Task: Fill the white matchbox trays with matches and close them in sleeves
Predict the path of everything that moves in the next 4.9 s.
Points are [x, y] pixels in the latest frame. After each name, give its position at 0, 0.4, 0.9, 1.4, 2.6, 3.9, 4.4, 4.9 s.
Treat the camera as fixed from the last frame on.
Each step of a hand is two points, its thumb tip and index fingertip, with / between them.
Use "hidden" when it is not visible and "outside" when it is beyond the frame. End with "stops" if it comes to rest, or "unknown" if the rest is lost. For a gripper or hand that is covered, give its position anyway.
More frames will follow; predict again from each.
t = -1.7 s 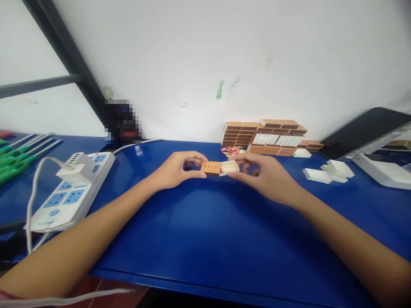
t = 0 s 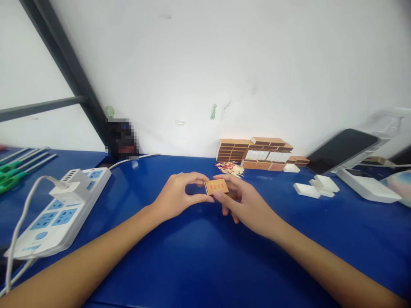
orange matchbox sleeve: [216, 187] [225, 163] [227, 138] stops
white matchbox tray: [307, 191] [307, 191] [306, 191] [305, 191] [214, 205] stops
left hand: [213, 200]/[210, 183] [211, 191]/[206, 172] [206, 192]/[209, 182] [209, 197]/[210, 190] [215, 214]/[214, 200] [218, 216]/[209, 201] [219, 217]/[212, 202] [218, 218]/[212, 202]
right hand: [214, 190]/[212, 180] [228, 169]/[226, 160] [228, 142]/[230, 138] [289, 187]/[312, 192] [244, 170]/[242, 171] [225, 192]/[223, 192] [233, 177]/[234, 175] [236, 173]/[238, 177]

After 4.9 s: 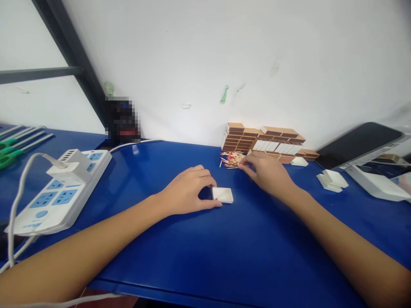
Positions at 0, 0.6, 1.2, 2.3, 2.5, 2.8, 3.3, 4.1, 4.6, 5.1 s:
small bunch of red-tipped matches: [236, 164] [228, 180] [221, 192] hidden hidden hidden hidden hidden hidden hidden
right hand: [241, 164]/[243, 168] [233, 181]/[231, 184] [230, 192]/[228, 196] [225, 188]/[228, 194] [234, 174]/[231, 171] [234, 171]/[234, 173] [245, 174]/[249, 179] [236, 173]/[241, 178] [240, 176]/[246, 179] [233, 174]/[238, 178]

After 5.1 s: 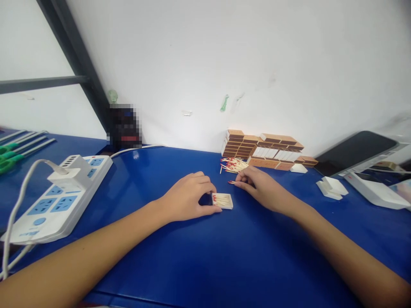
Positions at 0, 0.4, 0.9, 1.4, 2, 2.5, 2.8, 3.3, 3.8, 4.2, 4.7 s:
red-tipped match: hidden hidden hidden hidden hidden [230, 172] [230, 178] [232, 183] [227, 190] hidden hidden
right hand: [234, 181]/[238, 184] [234, 183]/[239, 186] [235, 182]/[239, 188] [233, 189]/[236, 195] [235, 186]/[239, 192] [234, 174]/[237, 178] [233, 178]/[240, 188] [234, 185]/[250, 198] [231, 187]/[236, 196] [229, 193]/[231, 193] [226, 197]/[228, 195]

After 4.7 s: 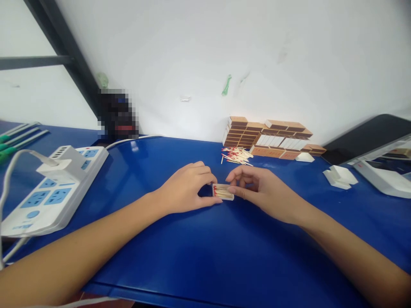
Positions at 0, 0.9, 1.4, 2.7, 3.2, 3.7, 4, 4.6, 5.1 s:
red-tipped match: hidden [234, 162] [235, 169] [228, 194] hidden hidden hidden hidden hidden
right hand: [227, 187]/[228, 186] [240, 163]/[241, 166] [237, 170]/[248, 182] [229, 186]/[236, 195] [230, 188]/[237, 198] [244, 163]/[248, 164] [246, 162]/[251, 167] [238, 167]/[239, 169] [237, 163]/[240, 166]

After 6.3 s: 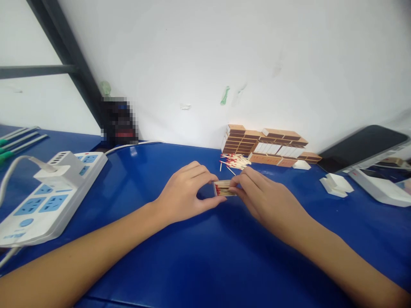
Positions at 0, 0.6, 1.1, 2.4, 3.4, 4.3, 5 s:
white matchbox tray: [225, 188] [227, 194] [223, 194] [223, 196] stops
small bunch of red-tipped matches: hidden hidden hidden hidden [235, 166] [238, 178] [223, 196]
left hand: [226, 198]/[219, 183] [226, 203]/[223, 189] [224, 202]/[219, 188] [224, 207]/[218, 194] stops
right hand: [235, 188]/[234, 191] [233, 171]/[239, 177] [234, 181]/[235, 185] [231, 195]/[230, 198] [236, 167]/[238, 168] [239, 178]/[248, 184] [226, 198]/[230, 202]

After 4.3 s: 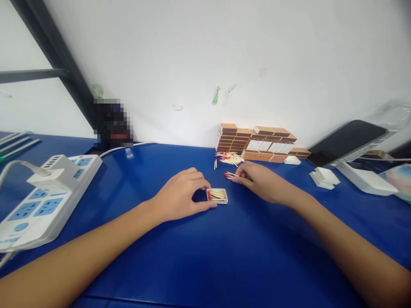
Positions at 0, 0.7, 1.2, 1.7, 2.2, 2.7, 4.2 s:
small bunch of red-tipped matches: [231, 175] [216, 193] [217, 194] [216, 196] hidden hidden hidden
right hand: [231, 176]/[240, 181] [218, 195]/[222, 199] [224, 188]/[227, 194] [215, 191]/[218, 194] [226, 175]/[230, 179] [235, 169]/[241, 174] [219, 193]/[222, 199]

